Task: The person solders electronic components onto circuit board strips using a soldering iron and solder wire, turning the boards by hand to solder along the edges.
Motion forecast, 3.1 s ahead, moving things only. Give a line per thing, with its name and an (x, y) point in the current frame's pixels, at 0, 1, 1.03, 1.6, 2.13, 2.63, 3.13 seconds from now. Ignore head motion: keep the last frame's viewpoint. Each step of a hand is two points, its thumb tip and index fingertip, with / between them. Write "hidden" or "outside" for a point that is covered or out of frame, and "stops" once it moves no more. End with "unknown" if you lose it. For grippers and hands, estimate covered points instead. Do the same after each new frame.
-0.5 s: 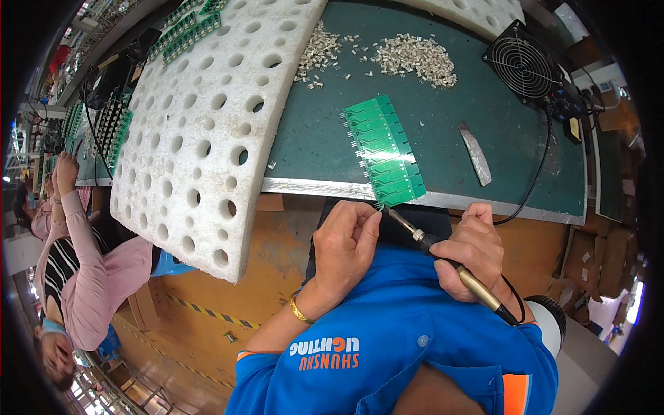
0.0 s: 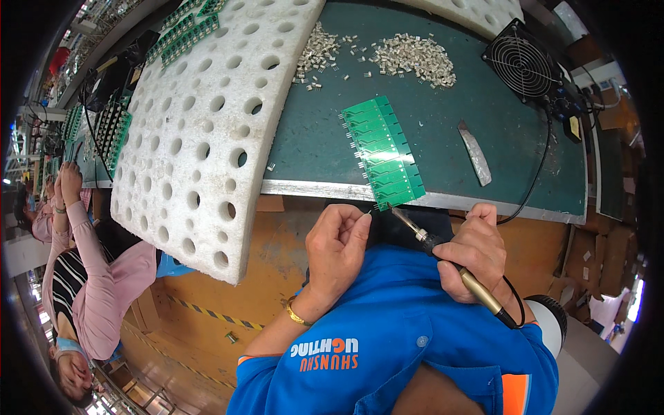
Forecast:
soldering iron: (454, 266) (458, 255) (458, 255) (463, 245) (425, 201) (426, 190) (413, 202)
left hand: (366, 216)/(360, 220) (375, 210)/(377, 208) (375, 209)/(377, 208) (374, 210)/(374, 213) (380, 214)/(379, 214) (379, 203)/(383, 201) (365, 192)/(364, 216)
right hand: (439, 260)/(439, 250) (447, 250)/(445, 240) (446, 250)/(445, 240) (448, 251)/(452, 234) (406, 217)/(414, 201) (413, 205)/(417, 189) (403, 217)/(407, 200)

